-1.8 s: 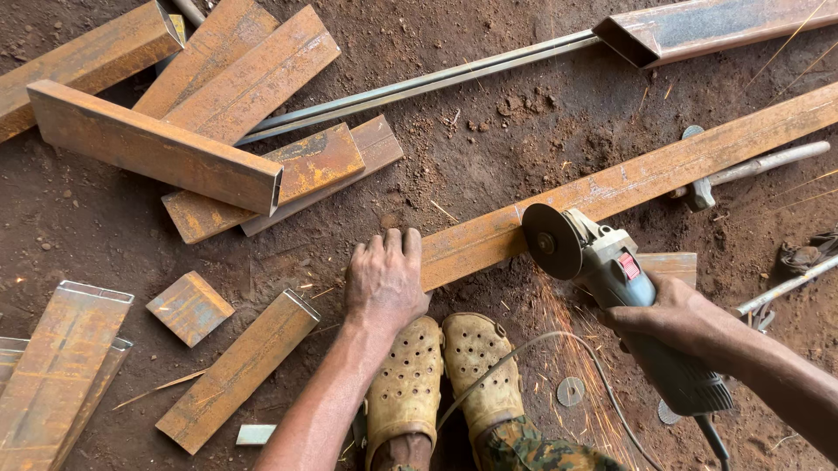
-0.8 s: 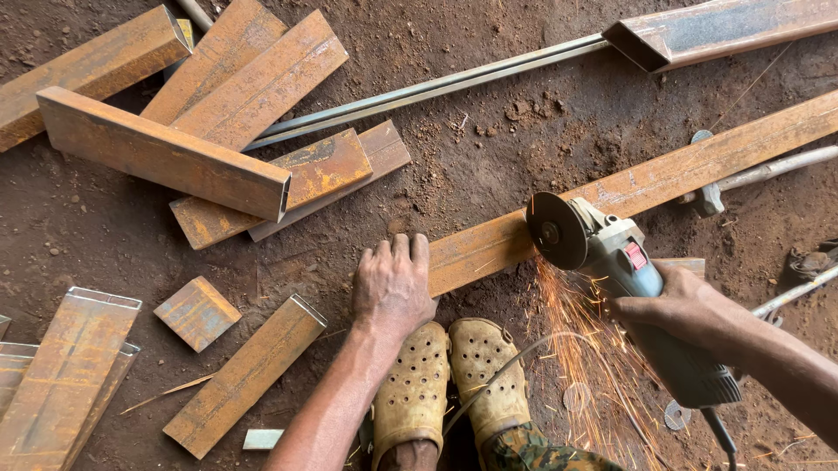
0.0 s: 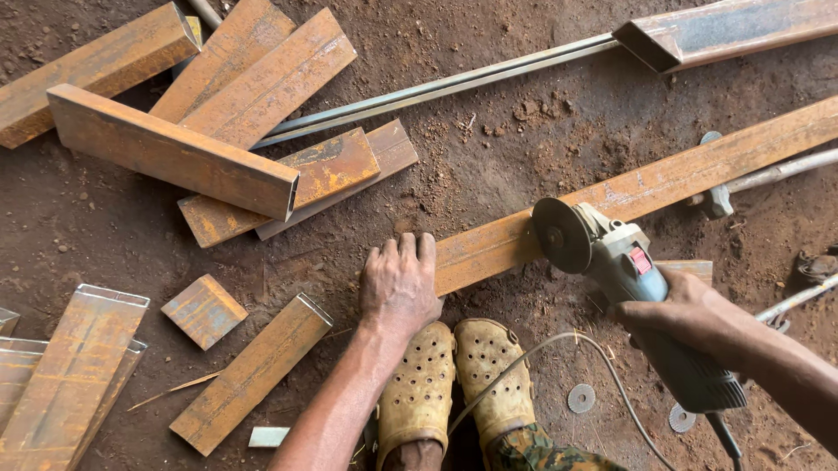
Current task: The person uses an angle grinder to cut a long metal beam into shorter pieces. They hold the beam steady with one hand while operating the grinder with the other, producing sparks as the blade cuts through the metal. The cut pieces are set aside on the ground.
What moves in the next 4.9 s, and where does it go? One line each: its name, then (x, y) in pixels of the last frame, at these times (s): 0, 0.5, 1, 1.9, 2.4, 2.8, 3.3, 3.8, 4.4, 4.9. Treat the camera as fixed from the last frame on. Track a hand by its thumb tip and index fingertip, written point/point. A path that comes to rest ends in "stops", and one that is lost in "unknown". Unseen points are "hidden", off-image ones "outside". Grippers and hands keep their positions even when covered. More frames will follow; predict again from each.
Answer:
angle grinder: (638, 292) (637, 286) (634, 279) (639, 304) (635, 319) (628, 320) (621, 310) (626, 321) (620, 323) (643, 339)
left hand: (416, 272)/(418, 230) (424, 284)/(419, 231) (420, 280)/(418, 239) (412, 271)/(414, 237) (405, 268)/(414, 226) (402, 272)/(410, 232) (403, 274)/(411, 232) (402, 273)/(412, 232) (401, 278)/(409, 233) (431, 319)/(389, 287)
right hand: (621, 313)/(639, 299) (619, 309)/(640, 297) (616, 301)/(635, 284) (623, 327)/(641, 311) (617, 345)/(635, 325) (609, 343)/(626, 320) (606, 334)/(621, 309) (607, 343)/(623, 317) (603, 344)/(621, 324) (628, 364)/(634, 335)

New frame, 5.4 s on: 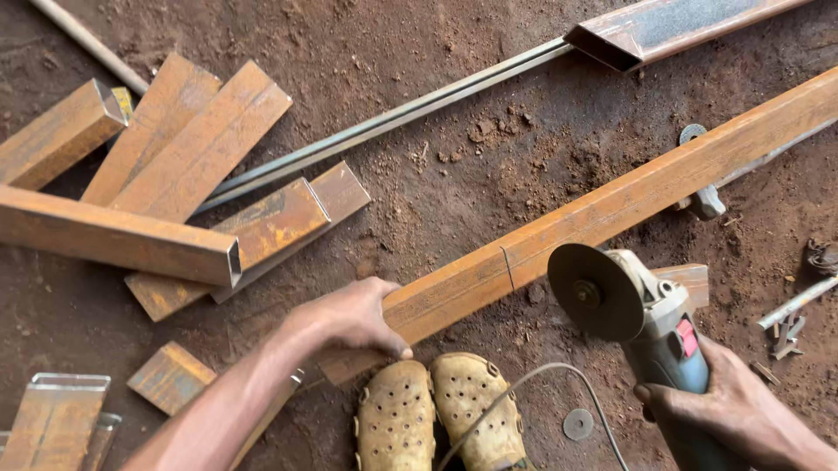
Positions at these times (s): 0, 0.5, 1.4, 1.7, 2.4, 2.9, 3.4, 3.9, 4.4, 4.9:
angle grinder: (663, 356) (650, 347) (641, 333) (641, 335) (641, 327) (637, 324) (664, 317) (637, 351) (643, 348) (625, 348)
long rusty metal beam: (605, 212) (624, 212) (621, 215) (621, 216) (621, 216) (620, 219) (618, 225) (601, 219) (584, 194) (590, 203)
left hand: (404, 360)/(404, 309) (373, 312)/(391, 299) (380, 312)/(399, 315) (379, 312)/(399, 312) (385, 306)/(401, 306) (387, 307)/(405, 298) (397, 311)/(411, 274) (392, 310)/(398, 258) (376, 268)/(379, 242) (380, 287)/(385, 257)
right hand: (647, 393)/(662, 356) (633, 386)/(645, 348) (622, 364)/(644, 336) (615, 365)/(637, 337) (620, 360)/(643, 337) (615, 353)/(639, 328) (643, 354)/(652, 326) (619, 387)/(637, 352) (628, 379)/(645, 352) (605, 383)/(625, 347)

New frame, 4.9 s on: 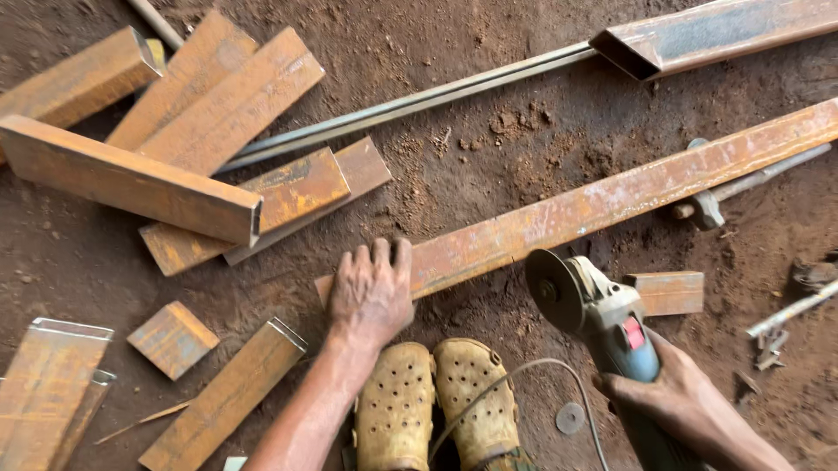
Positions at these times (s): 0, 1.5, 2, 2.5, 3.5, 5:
angle grinder: (619, 347) (620, 319) (620, 317) (619, 315) (612, 309) (611, 306)
long rusty metal beam: (598, 203) (580, 204) stops
left hand: (386, 270)/(393, 241) (401, 274)/(404, 250) (405, 276)/(404, 251) (404, 276)/(406, 252) (402, 280)/(405, 253) (401, 283)/(404, 254)
right hand: (599, 379)/(618, 347) (594, 345)/(610, 311) (593, 341)/(617, 315) (601, 341)/(619, 317) (596, 337)/(618, 322) (595, 333)/(616, 317)

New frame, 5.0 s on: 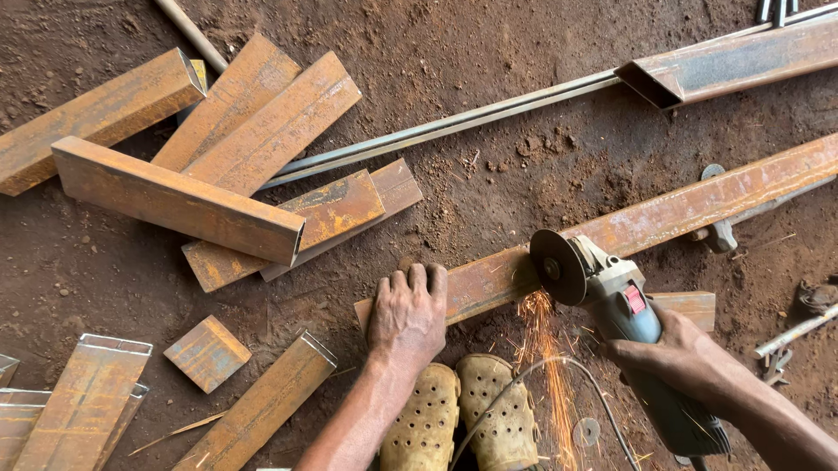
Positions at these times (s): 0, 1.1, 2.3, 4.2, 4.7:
angle grinder: (626, 323) (634, 326) (807, 422) (693, 276) (695, 276)
long rusty metal beam: (617, 232) (658, 203) stops
short rusty metal tube piece: hidden (418, 308) (547, 234) (492, 275) (497, 268)
left hand: (423, 297)/(426, 269) (386, 320)/(392, 276) (518, 288)/(529, 210) (477, 270)/(482, 237) (480, 281)/(485, 243)
right hand: (612, 350)/(629, 334) (620, 355)/(634, 340) outside/(797, 381) (679, 314)/(657, 289) unknown

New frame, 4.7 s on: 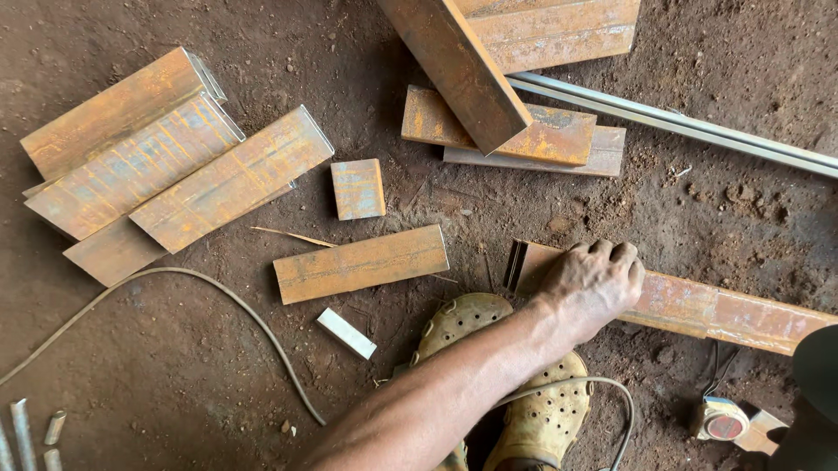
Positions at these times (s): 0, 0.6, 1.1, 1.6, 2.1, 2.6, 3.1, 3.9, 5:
angle grinder: (813, 422) (806, 424) outside (683, 458) (683, 451) (686, 429) (694, 416) (737, 425) (707, 457)
long rusty metal beam: (759, 324) (759, 324) (759, 324) (737, 343) (750, 345) (755, 353) (761, 359) (768, 350) (732, 341)
short rusty metal tube piece: (615, 288) (609, 290) (542, 284) (530, 289) (539, 289) (549, 292) (551, 295) (552, 290) (447, 215)
left hand: (590, 290)/(619, 259) (578, 289)/(613, 259) (551, 331)/(579, 267) (531, 328)/(566, 254) (538, 333)/(575, 259) (549, 337)/(580, 270) (546, 340)/(580, 273) (547, 325)/(584, 263) (527, 300)/(568, 250)

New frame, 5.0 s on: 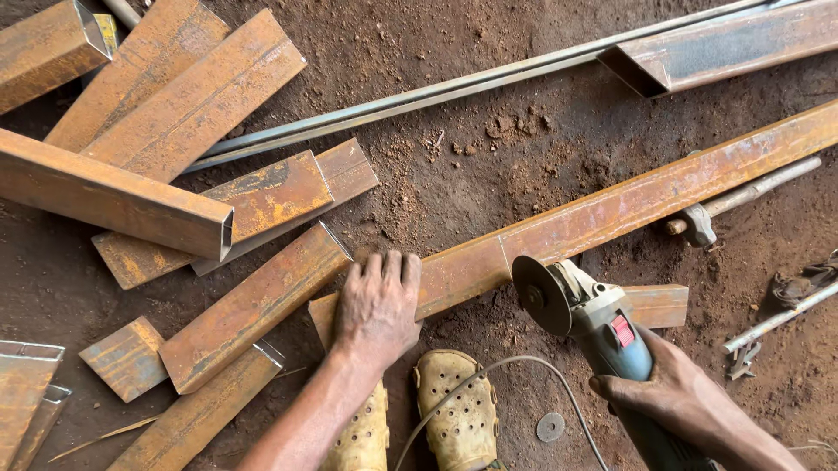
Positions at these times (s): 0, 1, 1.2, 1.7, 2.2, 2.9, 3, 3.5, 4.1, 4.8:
angle grinder: (611, 351) (611, 326) (610, 319) (603, 297) (615, 341) (618, 339) (614, 329) (614, 332) (610, 327) (599, 323)
right hand: (595, 381)/(618, 341) (595, 358)/(611, 333) (594, 348)/(614, 328) (587, 326)/(607, 298) (596, 369)/(618, 341) (598, 369)/(620, 340) (595, 360)/(619, 330) (599, 362)/(621, 337) (594, 357)/(613, 334) (584, 351)/(604, 324)

